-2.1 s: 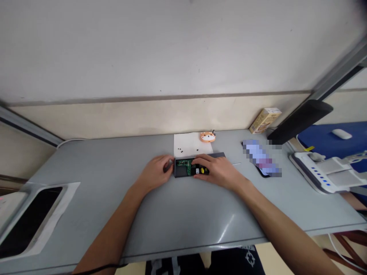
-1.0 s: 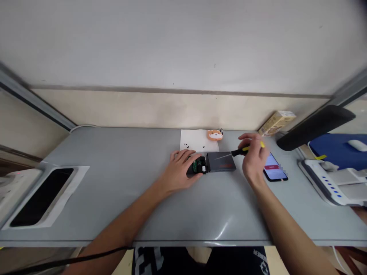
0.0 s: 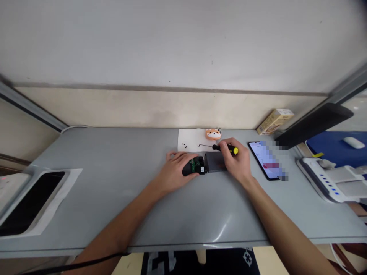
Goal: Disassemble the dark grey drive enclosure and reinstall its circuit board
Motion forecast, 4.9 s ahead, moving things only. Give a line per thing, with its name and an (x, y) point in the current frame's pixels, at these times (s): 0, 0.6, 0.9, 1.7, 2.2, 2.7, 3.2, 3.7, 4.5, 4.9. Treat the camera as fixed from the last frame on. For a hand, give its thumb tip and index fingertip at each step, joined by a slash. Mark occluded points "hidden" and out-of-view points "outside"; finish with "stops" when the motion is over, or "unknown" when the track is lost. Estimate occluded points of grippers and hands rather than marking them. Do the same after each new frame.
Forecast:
black and yellow screwdriver: (220, 148) (222, 146) (222, 148) (220, 153) (223, 155) (221, 156) (220, 157) (219, 159) (219, 159) (211, 153)
tiny black screw: (199, 146) (202, 144) (197, 150) (194, 157) (205, 161) (205, 161) (204, 162) (204, 163) (204, 162) hidden
left hand: (196, 173)/(198, 158) (197, 173)/(199, 157) (194, 164)/(193, 153) (192, 161)/(193, 159) (197, 170)/(198, 158) stops
right hand: (221, 143)/(218, 147) (226, 140)/(221, 146) (233, 137)/(224, 147) (228, 140)/(222, 151) (227, 141)/(225, 154) (221, 144)/(221, 156) (220, 146)/(220, 157) (217, 149)/(220, 159) (217, 147)/(220, 158) (205, 144)/(214, 154)

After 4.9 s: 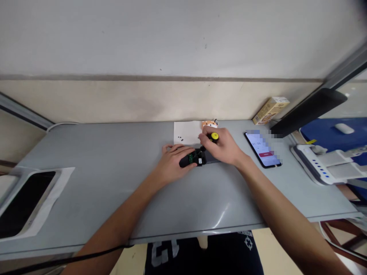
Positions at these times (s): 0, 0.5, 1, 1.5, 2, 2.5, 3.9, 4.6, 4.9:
black and yellow screwdriver: (207, 144) (211, 138) (212, 139) (212, 138) (213, 137) (213, 138) (213, 139) (210, 136) (209, 133)
right hand: (201, 135)/(210, 144) (209, 124)/(207, 133) (213, 122)/(216, 130) (213, 125)/(216, 130) (216, 123)/(216, 131) (215, 123)/(216, 131) (214, 124)/(217, 131) (216, 121)/(204, 122) (214, 120)/(210, 128)

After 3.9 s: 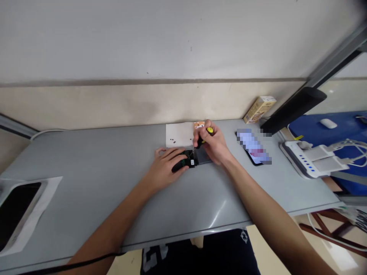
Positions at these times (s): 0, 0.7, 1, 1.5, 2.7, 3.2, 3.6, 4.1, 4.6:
black and yellow screwdriver: (201, 141) (199, 139) (199, 136) (204, 129) (194, 136) (191, 139) (190, 140) (177, 140) (182, 141)
tiny black screw: (190, 140) (190, 140) (190, 140) (189, 139) (172, 151) (174, 153) (173, 154) hidden hidden
left hand: (186, 165)/(188, 160) (186, 165)/(188, 159) (185, 165)/(187, 160) (169, 150)/(174, 148) (171, 151)/(172, 154) (165, 152)/(171, 152) (168, 153)/(173, 154) stops
right hand: (201, 127)/(205, 133) (203, 124)/(192, 125) (202, 123)/(199, 130) (208, 119)/(206, 125) (203, 122)/(197, 131) (196, 128)/(193, 133) (193, 130)/(191, 135) (172, 133)/(178, 139) (177, 127)/(185, 134)

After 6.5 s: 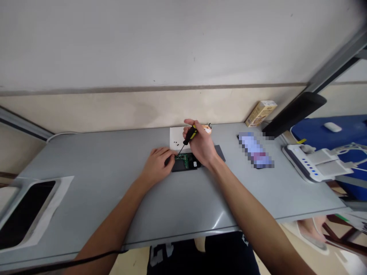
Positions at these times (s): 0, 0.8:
right hand: (197, 120)/(188, 126) (188, 129)/(183, 135)

